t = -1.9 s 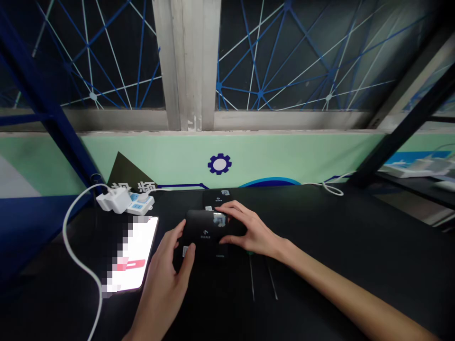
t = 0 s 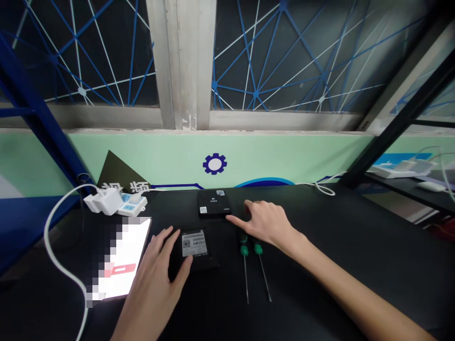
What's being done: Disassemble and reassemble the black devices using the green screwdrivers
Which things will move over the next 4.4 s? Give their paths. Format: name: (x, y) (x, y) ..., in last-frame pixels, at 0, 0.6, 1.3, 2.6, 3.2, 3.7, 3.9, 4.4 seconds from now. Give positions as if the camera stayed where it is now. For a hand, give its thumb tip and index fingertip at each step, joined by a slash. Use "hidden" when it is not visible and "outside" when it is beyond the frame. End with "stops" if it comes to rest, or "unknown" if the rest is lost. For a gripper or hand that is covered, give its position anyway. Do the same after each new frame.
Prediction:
green and black screwdriver: (244, 252) (236, 240) (230, 238) (217, 210) (212, 208) (212, 210) stops
green and black screwdriver: (258, 251) (247, 240) (237, 240) (223, 244) stops
right hand: (229, 214)/(249, 215) (230, 215)/(240, 220) (223, 211)/(233, 218) (228, 193)/(224, 182) (207, 214)/(207, 209) (205, 219)/(214, 225) (206, 219)/(211, 226) (208, 219)/(206, 228)

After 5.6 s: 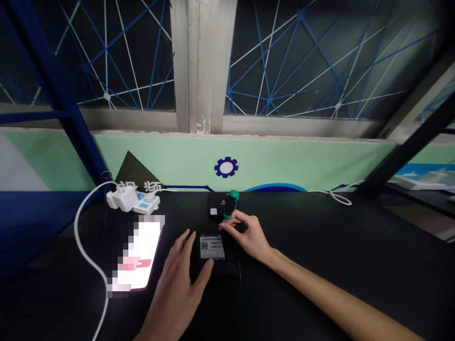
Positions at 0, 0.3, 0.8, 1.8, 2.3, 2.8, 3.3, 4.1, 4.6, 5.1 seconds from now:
left hand: (205, 256)/(195, 232) (162, 236)/(183, 221) (177, 243)/(166, 256) (171, 239)/(159, 252) (171, 240)/(159, 251) (167, 238)/(153, 251) (169, 239)/(155, 252) (171, 240)/(159, 253) stops

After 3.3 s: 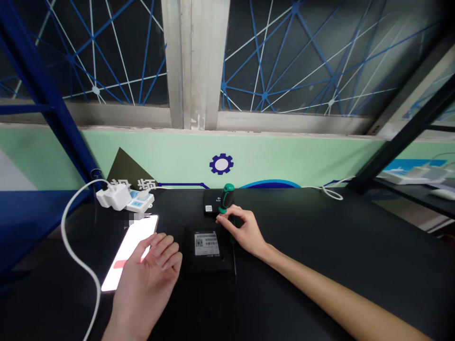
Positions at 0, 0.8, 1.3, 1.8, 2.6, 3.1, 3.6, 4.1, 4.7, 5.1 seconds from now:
left hand: (162, 237)/(147, 250) (165, 238)/(152, 251) (165, 237)/(153, 251) stops

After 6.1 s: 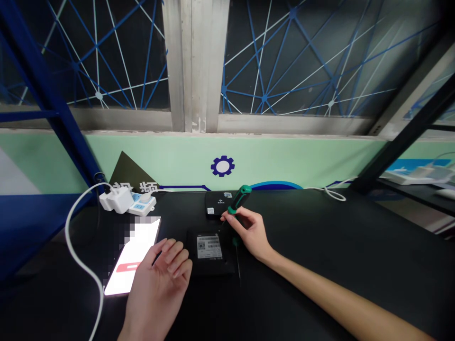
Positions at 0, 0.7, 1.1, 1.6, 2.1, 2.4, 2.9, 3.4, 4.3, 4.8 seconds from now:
green and black screwdriver: (232, 208) (236, 220) (234, 228) (246, 228) (250, 236) (249, 237) (251, 237) (248, 231) (223, 216) (224, 215)
left hand: (170, 241)/(159, 254) (170, 240)/(160, 254) (171, 240)/(160, 253) (170, 241)/(157, 254) (176, 236)/(177, 249) (208, 262)/(205, 242) (206, 257)/(204, 242) (194, 250)/(197, 245) (196, 253)/(197, 239) (197, 252)/(197, 239)
right hand: (226, 215)/(224, 220) (225, 220)/(221, 222) (222, 222)/(221, 236) (237, 213)/(242, 230) (237, 219)/(246, 239) (237, 219)/(246, 238) (237, 220)/(248, 239) (233, 215)/(244, 232) (215, 226)/(225, 228) (218, 222)/(217, 230)

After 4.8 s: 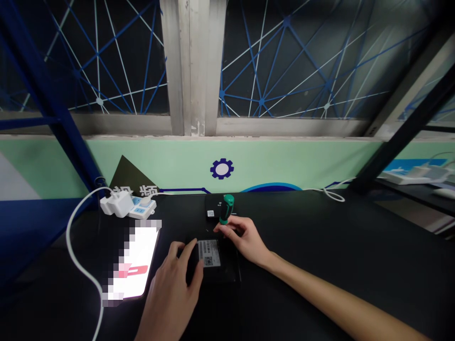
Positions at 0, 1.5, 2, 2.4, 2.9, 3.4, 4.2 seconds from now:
right hand: (218, 225)/(217, 233) (217, 228)/(224, 233) (217, 228)/(227, 230) (220, 223)/(222, 231) (217, 225)/(225, 230) (219, 224)/(223, 231) (219, 223)/(221, 227)

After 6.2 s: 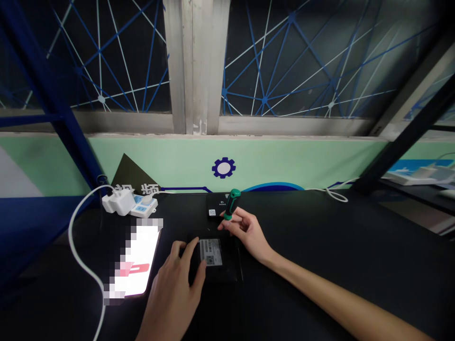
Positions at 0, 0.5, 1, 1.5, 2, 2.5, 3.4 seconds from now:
right hand: (222, 220)/(223, 219) (222, 221)/(228, 224) (221, 223)/(224, 229) (223, 222)/(221, 227) (222, 222)/(230, 225) (222, 222)/(225, 227) (219, 224)/(231, 228)

